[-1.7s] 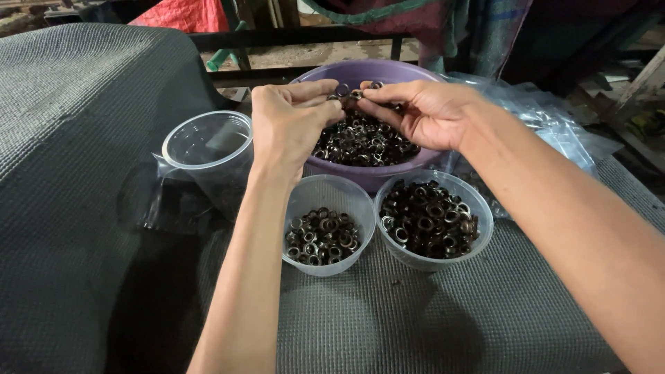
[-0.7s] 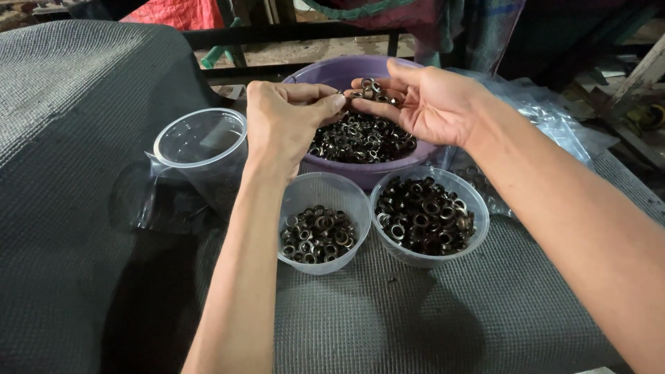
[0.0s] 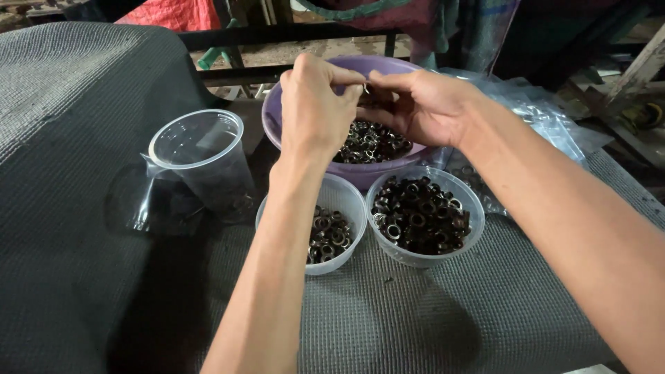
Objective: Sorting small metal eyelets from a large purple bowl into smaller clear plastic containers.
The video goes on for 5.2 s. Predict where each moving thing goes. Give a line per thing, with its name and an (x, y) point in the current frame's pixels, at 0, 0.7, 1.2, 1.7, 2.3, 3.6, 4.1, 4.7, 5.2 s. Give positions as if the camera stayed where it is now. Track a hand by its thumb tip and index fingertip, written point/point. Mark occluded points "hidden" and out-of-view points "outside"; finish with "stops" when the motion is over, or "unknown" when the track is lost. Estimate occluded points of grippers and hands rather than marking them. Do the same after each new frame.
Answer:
handful of dark metal eyelets: (376, 97) (377, 105) (370, 97) (367, 97) (402, 98) hidden hidden hidden hidden
left hand: (357, 86)/(371, 76) (357, 113)/(371, 120) (314, 104)/(330, 97) (319, 105)/(331, 91) (339, 94)/(340, 89) (318, 111)/(312, 132) (319, 95)/(329, 121) (365, 116)/(362, 103) (344, 101)/(355, 124)
right hand: (368, 75)/(364, 79) (368, 73)/(360, 90) (372, 76)/(355, 86) (362, 86)/(354, 80) (387, 78)/(361, 75) (346, 162)/(361, 185) (352, 74)/(354, 109) (366, 71)/(351, 106) (367, 70)/(358, 98)

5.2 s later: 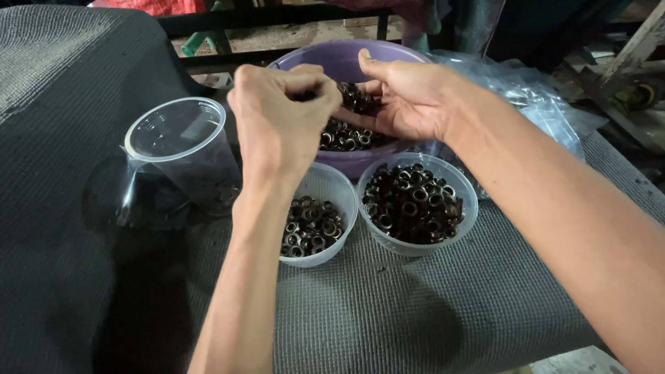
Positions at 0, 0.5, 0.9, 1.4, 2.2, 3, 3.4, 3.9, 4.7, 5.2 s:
handful of dark metal eyelets: (359, 100) (357, 93) (361, 94) (358, 91) (351, 98) (364, 106) (363, 118) (362, 128) (366, 134) (355, 141)
left hand: (328, 86)/(340, 110) (310, 94)/(309, 80) (330, 88)/(330, 86) (311, 81)/(312, 65) (321, 92)/(328, 92) (329, 108)/(329, 100) (315, 153)/(309, 142) (319, 214)/(298, 189) (295, 158)/(296, 150) (297, 129)/(287, 116)
right hand: (353, 52)/(345, 82) (344, 72)/(337, 83) (345, 72)/(334, 84) (344, 68)/(340, 77) (338, 73)/(334, 80) (350, 79)/(345, 84) (350, 95)/(332, 109) (349, 103)/(340, 109) (353, 110)/(338, 117) (345, 112)/(324, 124)

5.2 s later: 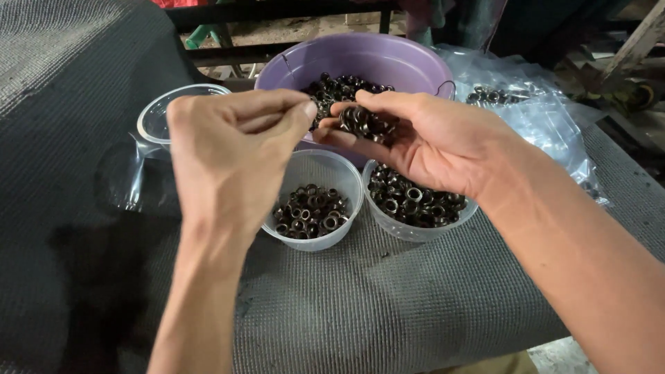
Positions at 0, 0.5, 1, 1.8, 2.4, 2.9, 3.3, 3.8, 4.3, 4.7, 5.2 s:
handful of dark metal eyelets: (367, 124) (357, 123) (359, 123) (360, 128) (360, 129) (358, 129) (360, 131) (358, 132) (363, 130) (362, 130) (358, 137)
single metal eyelet: hidden hidden hidden hidden hidden hidden hidden (335, 118) (306, 109) (297, 114) (295, 125)
left hand: (312, 108)/(304, 95) (324, 140)/(299, 110) (321, 115)/(326, 104) (217, 75)/(196, 52) (320, 175)/(301, 152) (333, 123)/(345, 112) (324, 118)/(340, 127) (338, 121)/(335, 110) (305, 111)/(297, 100) (297, 115)/(288, 107) (293, 124)/(289, 115)
right hand: (357, 95)/(337, 107) (357, 96)/(332, 102) (358, 95)/(335, 102) (357, 98)/(333, 114) (358, 99)/(332, 113) (354, 99)/(338, 107) (356, 101)/(340, 108) (357, 109)/(343, 108) (365, 106)/(342, 111) (362, 129)/(337, 114) (357, 135)/(334, 121)

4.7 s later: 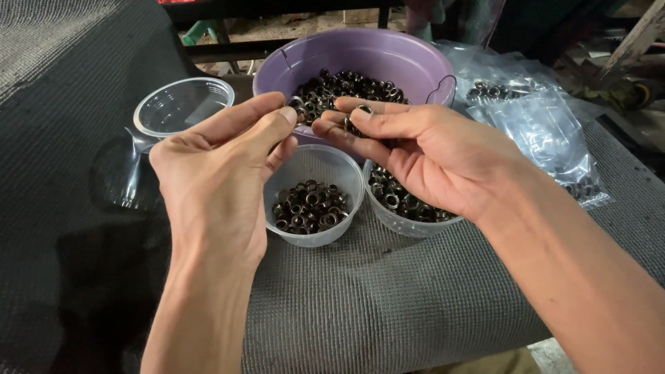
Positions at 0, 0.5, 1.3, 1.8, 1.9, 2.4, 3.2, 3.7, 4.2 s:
handful of dark metal eyelets: (363, 124) (358, 132) (377, 138) (377, 144) (379, 144) (421, 145) (464, 157) stops
left hand: (296, 108)/(287, 100) (292, 117)/(288, 108) (340, 121)/(339, 104) (342, 128)/(346, 124) (335, 121)/(340, 117) (308, 169)/(308, 156) (459, 161)/(454, 147) (444, 160)/(426, 133) (443, 163)/(427, 130)
right hand: (363, 122)/(337, 108) (358, 130)/(333, 116) (362, 112)/(343, 117) (363, 115)/(343, 125) (372, 115)/(349, 122) (419, 91)/(386, 131) (470, 154)/(428, 142) (469, 148)/(434, 144) (492, 104)/(423, 141)

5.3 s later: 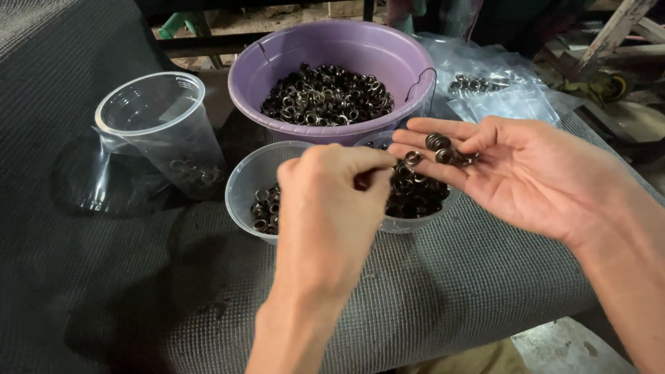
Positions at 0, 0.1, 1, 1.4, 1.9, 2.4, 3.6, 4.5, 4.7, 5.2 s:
handful of dark metal eyelets: (444, 151) (447, 147) (431, 149) (442, 152) (428, 148) (431, 141) (422, 139) (440, 136) (426, 137) (433, 129)
single metal eyelet: hidden hidden (400, 142) (396, 142) (381, 141) (390, 144) hidden hidden hidden hidden
left hand: (379, 174)/(376, 197) (365, 164)/(380, 149) (366, 152)/(370, 137) (394, 145)/(420, 134) (374, 140)/(385, 123) (377, 142)/(398, 149) (399, 157)/(414, 137) (347, 131)/(343, 110) (295, 145)/(289, 125) (285, 156)/(287, 144)
right hand: (462, 153)/(413, 130) (466, 151)/(416, 125) (475, 83)/(423, 118) (459, 138)/(411, 133) (454, 153)/(408, 125) (440, 139)/(411, 125) (423, 140)/(403, 123) (439, 98)/(399, 123) (445, 132)/(405, 127) (428, 139)/(414, 109)

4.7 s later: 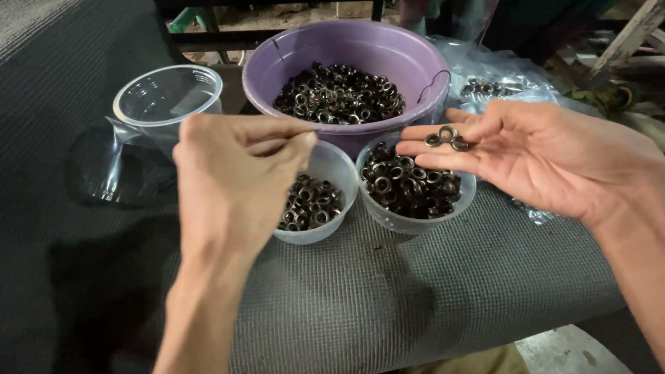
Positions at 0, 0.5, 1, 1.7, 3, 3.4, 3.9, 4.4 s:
single metal eyelet: hidden (305, 146) (312, 147) (373, 136) (304, 127) (301, 123) (347, 106) hidden
left hand: (315, 142)/(310, 122) (304, 152)/(307, 141) (310, 152)/(312, 144) (372, 141)/(374, 133) (301, 132)/(304, 123) (301, 129)/(299, 121) (348, 115)/(343, 99) (196, 87)/(189, 71)
right hand: (469, 134)/(425, 128) (446, 141)/(431, 111) (427, 163)/(416, 129) (419, 166)/(415, 138) (428, 158)/(421, 166) (421, 147)/(418, 158) (369, 120)/(359, 117) (449, 163)/(438, 145)

